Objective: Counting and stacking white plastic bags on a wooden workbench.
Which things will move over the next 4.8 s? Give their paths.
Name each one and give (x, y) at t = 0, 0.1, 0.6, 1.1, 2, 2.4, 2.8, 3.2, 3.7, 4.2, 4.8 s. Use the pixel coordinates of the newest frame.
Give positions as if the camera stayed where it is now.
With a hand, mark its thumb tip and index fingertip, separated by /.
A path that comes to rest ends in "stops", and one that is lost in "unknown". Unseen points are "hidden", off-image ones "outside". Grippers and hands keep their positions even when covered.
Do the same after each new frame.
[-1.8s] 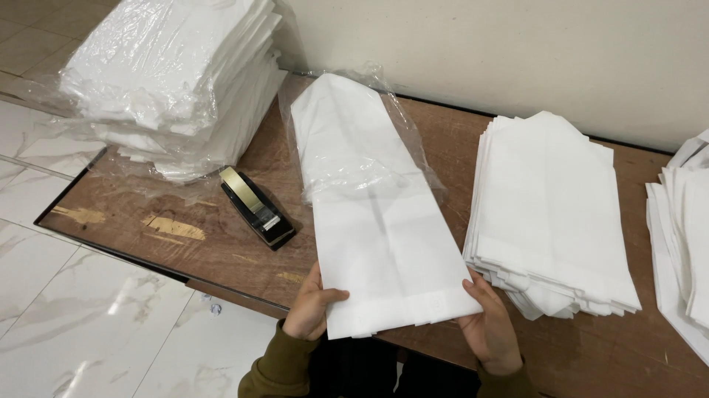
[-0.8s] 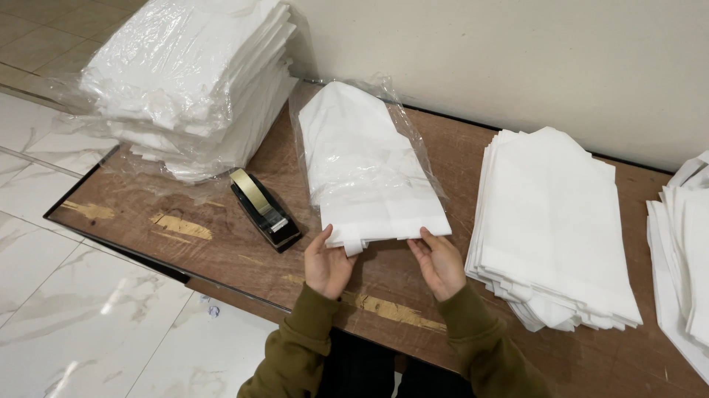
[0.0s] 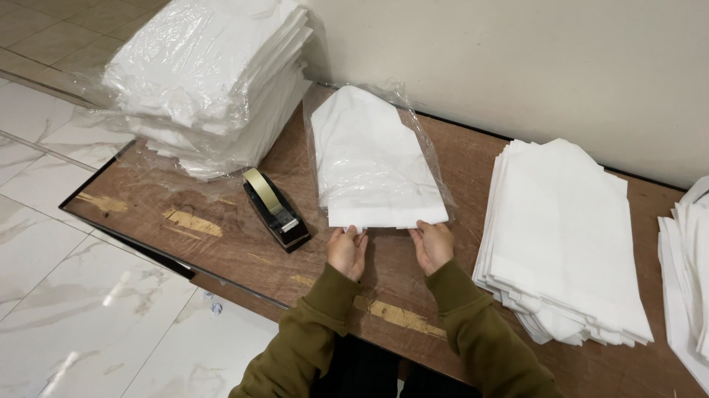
white folded tote bag: (378, 166) (376, 163) (368, 149) (364, 145) (371, 145) stops
white folded tote bag: (565, 235) (565, 235) (565, 235) (565, 235) (565, 235) (565, 235) (565, 235) (568, 233) (579, 292) (550, 360) (484, 330)
left hand: (352, 226)/(345, 224) (354, 221)/(346, 218) (352, 201)/(334, 201) (352, 205)/(337, 200) (381, 203)/(375, 177) (379, 210)/(367, 182) (470, 269)/(466, 273) (537, 311)/(532, 317) (521, 306)/(488, 276) (460, 294)/(477, 275) (409, 243)/(427, 231)
right hand: (417, 219)/(429, 215) (416, 216)/(428, 210) (410, 193)/(419, 189) (406, 189)/(422, 188) (398, 185)/(418, 161) (404, 211)/(411, 195) (619, 265)/(632, 264) (628, 317)/(636, 329) (514, 344)/(512, 377) (607, 307)/(608, 277) (531, 256)/(521, 250)

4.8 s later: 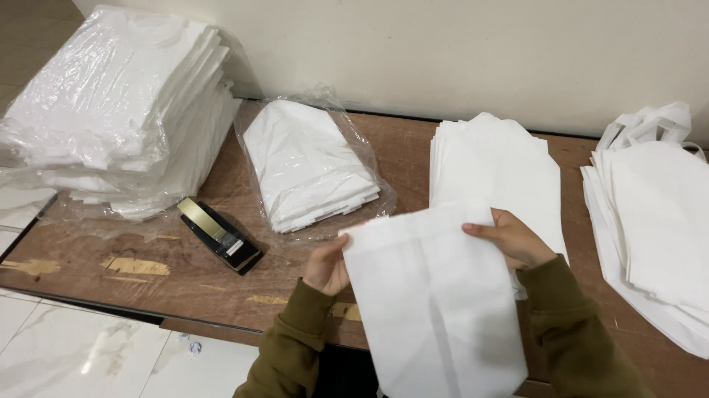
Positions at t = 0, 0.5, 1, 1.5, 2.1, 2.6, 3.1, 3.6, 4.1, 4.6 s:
white folded tote bag: (438, 304) (378, 298) (368, 288) (361, 278) (357, 270) (347, 269) (339, 247) (341, 242) (337, 234) (328, 208)
left hand: (351, 238)/(368, 223) (322, 246)/(318, 248) (303, 227)/(298, 230) (304, 209)/(296, 219) (298, 210)/(291, 216) (303, 255)/(282, 244) (291, 228)/(277, 227) (292, 226)/(282, 226) (293, 235)/(289, 234) (304, 238)/(300, 240)
right hand: (459, 226)/(453, 222) (379, 217)/(383, 209) (371, 206)/(382, 204) (378, 221)/(401, 198) (382, 215)/(388, 212) (375, 206)/(380, 190) (378, 210)/(382, 196) (386, 226)/(383, 212) (386, 218)/(389, 214) (385, 210)/(387, 201)

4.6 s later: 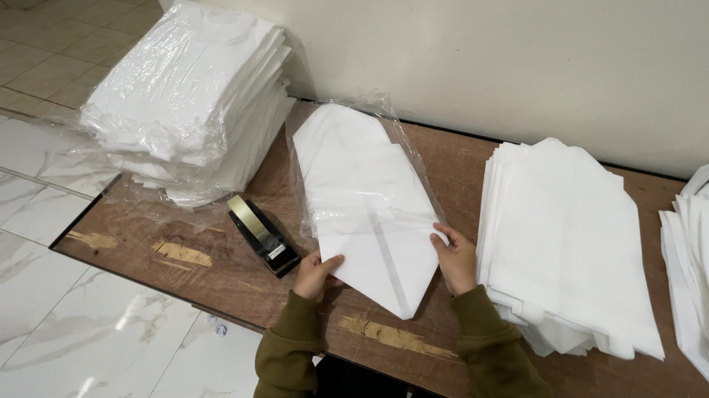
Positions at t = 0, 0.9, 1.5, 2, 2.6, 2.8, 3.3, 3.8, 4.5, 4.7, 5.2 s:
white folded tote bag: (371, 223) (362, 187) (356, 171) stops
white folded tote bag: (571, 242) (571, 242) (571, 242) (571, 242) (571, 242) (571, 242) (571, 242) (571, 242) (557, 230) (553, 232) (556, 281)
left hand: (345, 253)/(339, 253) (331, 225)/(327, 216) (346, 211)/(347, 209) (342, 212)/(341, 212) (345, 222)/(348, 219) (345, 226)/(349, 219) (451, 254)/(460, 244) (529, 323)/(535, 303) (508, 276)/(510, 264) (509, 290)/(498, 294) (494, 316)/(471, 285)
right hand: (434, 236)/(436, 226) (398, 231)/(405, 226) (378, 204)/(386, 207) (379, 217)/(400, 204) (377, 230)/(385, 209) (387, 222)/(392, 184) (542, 269)/(540, 254) (636, 329)/(652, 334) (608, 329)/(598, 320) (587, 315)/(588, 318) (469, 344)/(481, 316)

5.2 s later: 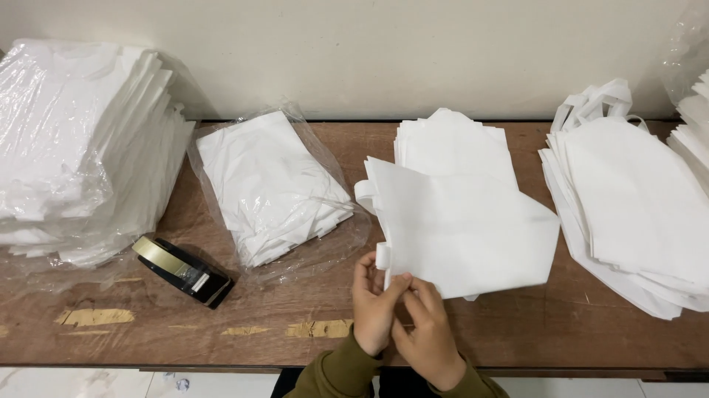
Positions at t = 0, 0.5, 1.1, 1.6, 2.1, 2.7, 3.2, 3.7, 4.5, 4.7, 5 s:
white folded tote bag: (456, 230) (459, 279) (426, 275) (386, 311) (354, 328) (358, 305) (339, 297) (325, 298) (322, 304) (322, 297) (320, 292)
left hand: (407, 275)/(384, 255) (349, 291)/(352, 280) (295, 250)/(276, 206) (319, 317)/(325, 286) (288, 318)/(296, 296) (297, 281)/(301, 273) (284, 261)/(287, 260) (263, 276)/(266, 253) (259, 267)/(269, 264) (261, 276)/(265, 258) (258, 267)/(262, 254)
right hand: (391, 308)/(394, 279) (504, 293)/(558, 192) (500, 266)/(480, 230) (426, 272)/(414, 268) (371, 279)/(359, 279) (367, 245)/(359, 250) (365, 242)/(357, 244) (364, 272)/(375, 232) (358, 278)/(366, 248) (366, 275)/(358, 257) (363, 271)/(356, 252)

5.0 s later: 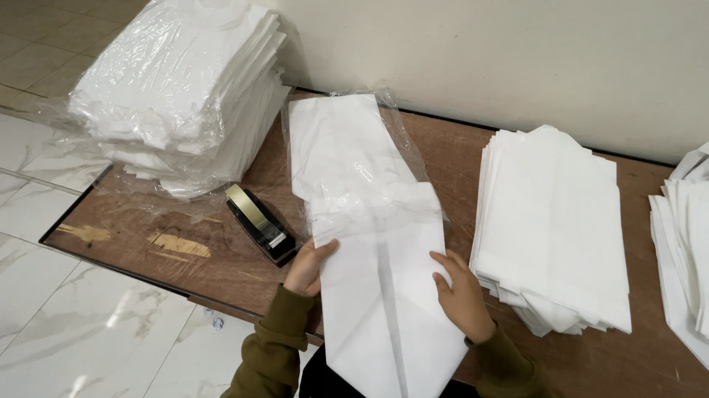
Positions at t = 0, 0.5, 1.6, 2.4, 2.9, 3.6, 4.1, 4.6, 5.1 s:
white folded tote bag: (384, 282) (381, 268) (364, 190) (355, 159) (359, 158) (359, 155) (359, 162) stops
left hand: (338, 241)/(341, 230) (345, 267)/(337, 257) (340, 235)/(335, 238) (364, 229)/(339, 215) (377, 225)/(341, 215) (386, 223)/(350, 210) (385, 228)/(357, 213) (412, 253)/(411, 241) (497, 263)/(477, 254)
right hand: (437, 274)/(433, 253) (435, 245)/(442, 237) (403, 241)/(405, 237) (384, 216)/(391, 203) (386, 222)/(395, 203) (383, 228)/(388, 212) (382, 227)/(404, 183) (432, 248)/(433, 220) (618, 284)/(629, 292)

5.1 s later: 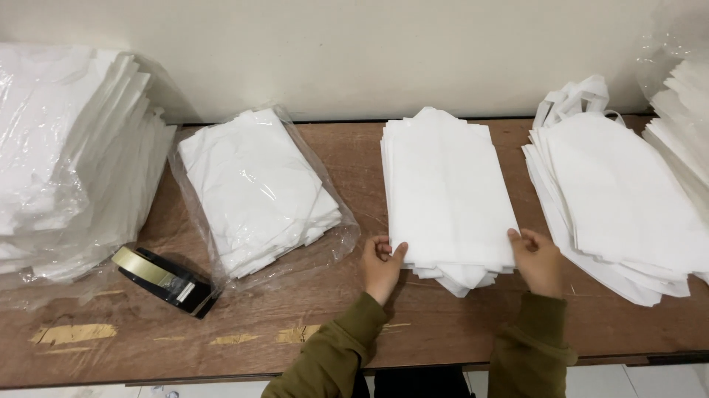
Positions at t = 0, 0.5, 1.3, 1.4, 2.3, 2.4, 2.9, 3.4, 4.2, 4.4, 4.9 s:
white folded tote bag: (450, 192) (456, 201) (440, 242) (437, 242) (423, 333) (419, 331) (420, 281) (410, 275) (356, 352) (338, 355) (316, 332)
left hand: (406, 245)/(389, 241) (393, 242)/(386, 237) (365, 293)/(341, 233) (392, 282)/(344, 233) (317, 315)/(342, 329) (305, 314)/(329, 324) (319, 345)/(367, 242) (355, 263)/(369, 212) (308, 360)/(311, 334) (286, 350)/(287, 326) (268, 297)/(264, 291)
right hand: (508, 231)/(520, 234) (512, 243)/(529, 241) (376, 331)/(390, 282) (379, 337)/(388, 283) (513, 338)/(469, 303) (506, 330)/(460, 307) (479, 244)/(464, 223) (436, 242)/(416, 224) (395, 318)/(383, 300) (369, 310)/(355, 295) (348, 277)/(341, 268)

